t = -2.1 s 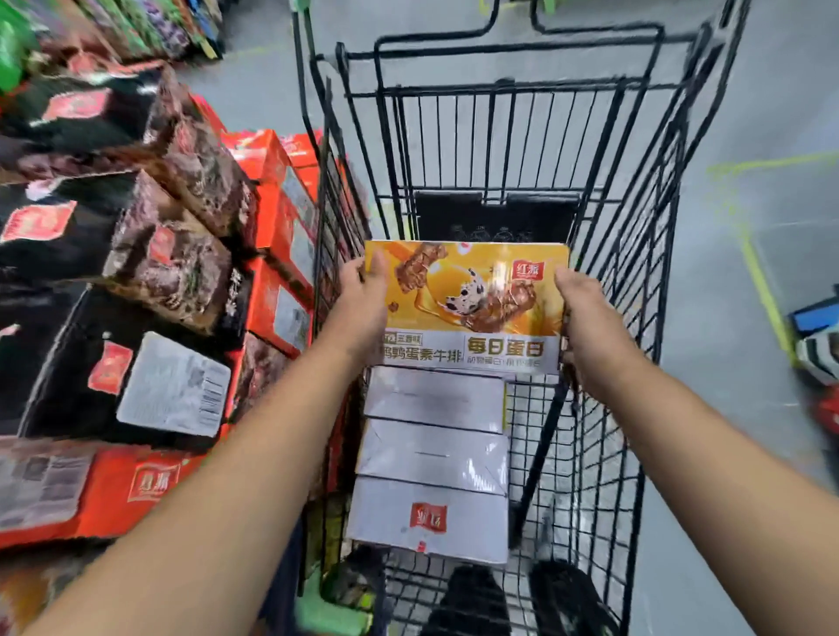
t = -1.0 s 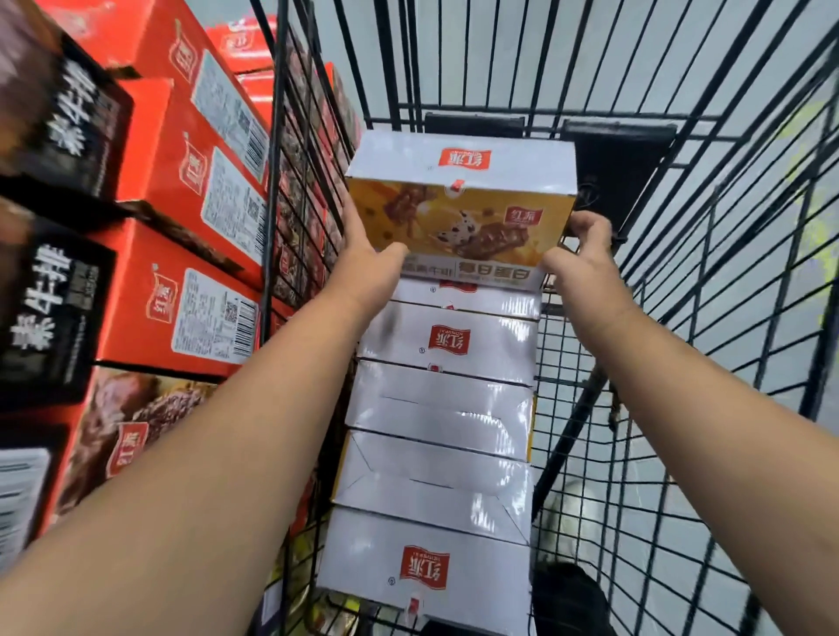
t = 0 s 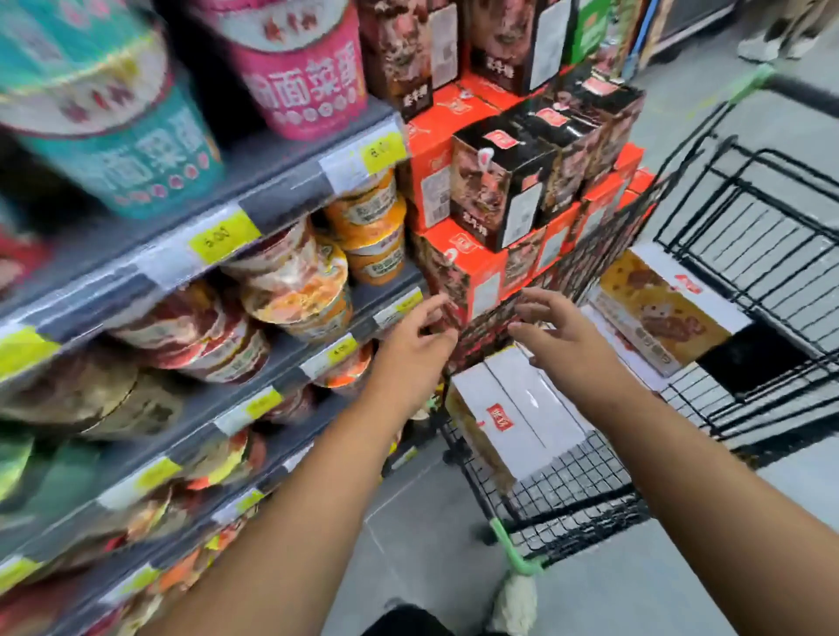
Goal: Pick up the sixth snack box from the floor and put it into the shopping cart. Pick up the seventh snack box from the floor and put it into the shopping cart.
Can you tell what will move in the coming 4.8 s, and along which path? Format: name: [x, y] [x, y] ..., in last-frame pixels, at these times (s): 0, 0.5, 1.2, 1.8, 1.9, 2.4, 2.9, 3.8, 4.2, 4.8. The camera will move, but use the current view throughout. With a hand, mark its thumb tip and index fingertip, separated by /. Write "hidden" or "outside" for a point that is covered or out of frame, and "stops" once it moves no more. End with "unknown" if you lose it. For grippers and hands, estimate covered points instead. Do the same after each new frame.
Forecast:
left hand: [442, 330]/[440, 296] outside unknown
right hand: [500, 322]/[504, 292] outside unknown

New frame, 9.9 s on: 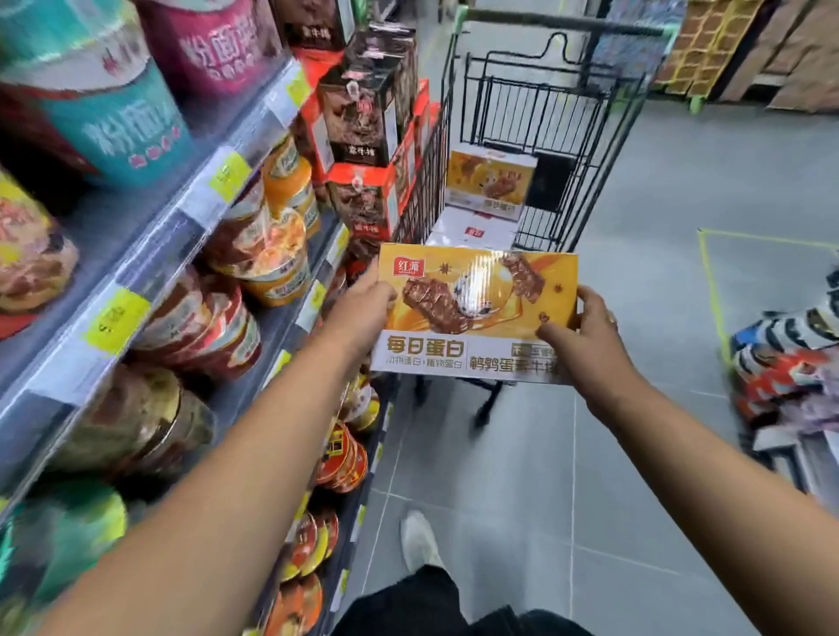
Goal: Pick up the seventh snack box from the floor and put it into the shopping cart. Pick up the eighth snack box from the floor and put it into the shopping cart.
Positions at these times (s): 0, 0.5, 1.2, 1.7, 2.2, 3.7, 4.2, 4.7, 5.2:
yellow and white snack box: [475, 313] [489, 194] [495, 179] [485, 185] [482, 188] hidden hidden hidden hidden
left hand: [391, 295]/[413, 257] [440, 174]/[450, 159] [465, 165]/[459, 156] [455, 181]/[443, 176] [456, 189]/[431, 181] outside unknown
right hand: [538, 323]/[561, 283] [530, 187]/[547, 179] [517, 181]/[537, 184] [510, 212]/[525, 203] [506, 206]/[524, 201] outside unknown

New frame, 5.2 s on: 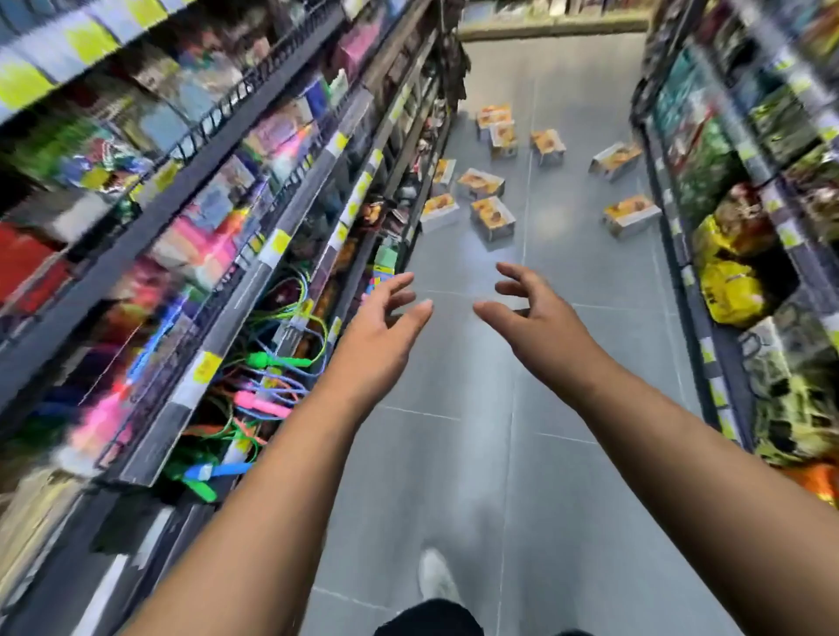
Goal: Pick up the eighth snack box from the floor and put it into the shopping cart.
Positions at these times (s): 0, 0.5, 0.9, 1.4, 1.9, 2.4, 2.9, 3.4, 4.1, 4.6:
yellow and white snack box: [493, 218] [493, 218] [493, 218] [493, 218] [493, 218] [493, 218] [497, 216] [504, 203] [532, 77] outside
left hand: [433, 301]/[420, 275] [490, 122]/[482, 116] [489, 54]/[484, 49] [489, 24]/[490, 18] [506, 48]/[503, 50] [499, 140]/[495, 142] [495, 203]/[484, 197] [498, 190]/[492, 192] [521, 65]/[512, 70] outside
right hand: [477, 294]/[497, 255] [518, 125]/[536, 106] [520, 55]/[531, 47] [519, 28]/[531, 26] [530, 55]/[540, 55] [511, 155]/[525, 157] [501, 214]/[523, 219] [509, 201]/[523, 204] [545, 69]/[567, 67] outside

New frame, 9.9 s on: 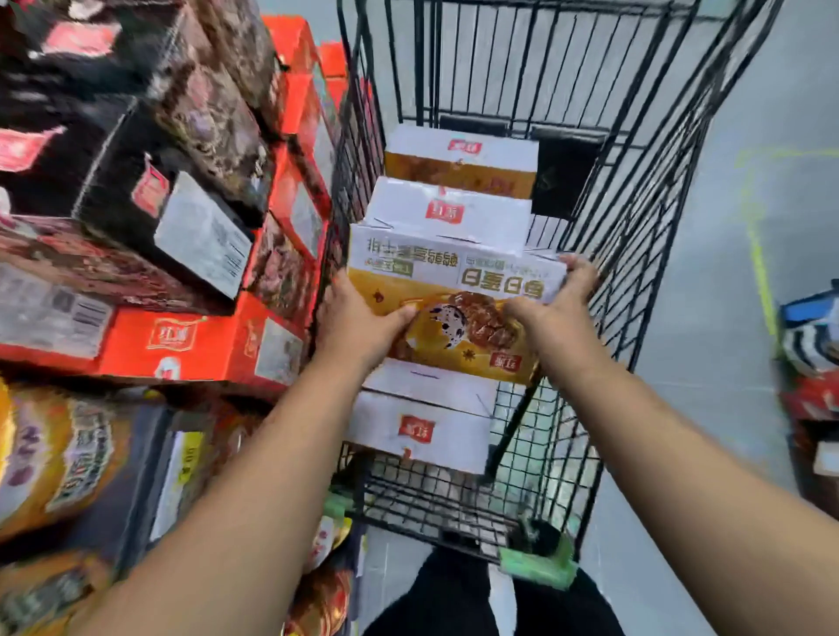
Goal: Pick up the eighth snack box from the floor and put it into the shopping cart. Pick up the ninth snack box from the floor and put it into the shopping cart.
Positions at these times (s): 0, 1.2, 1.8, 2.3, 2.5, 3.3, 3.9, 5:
yellow and white snack box: [452, 302] [425, 302] [425, 302] hidden hidden hidden hidden hidden
left hand: [415, 306]/[352, 276] [471, 293]/[428, 256] unknown
right hand: [505, 307]/[551, 261] [555, 335]/[579, 307] unknown

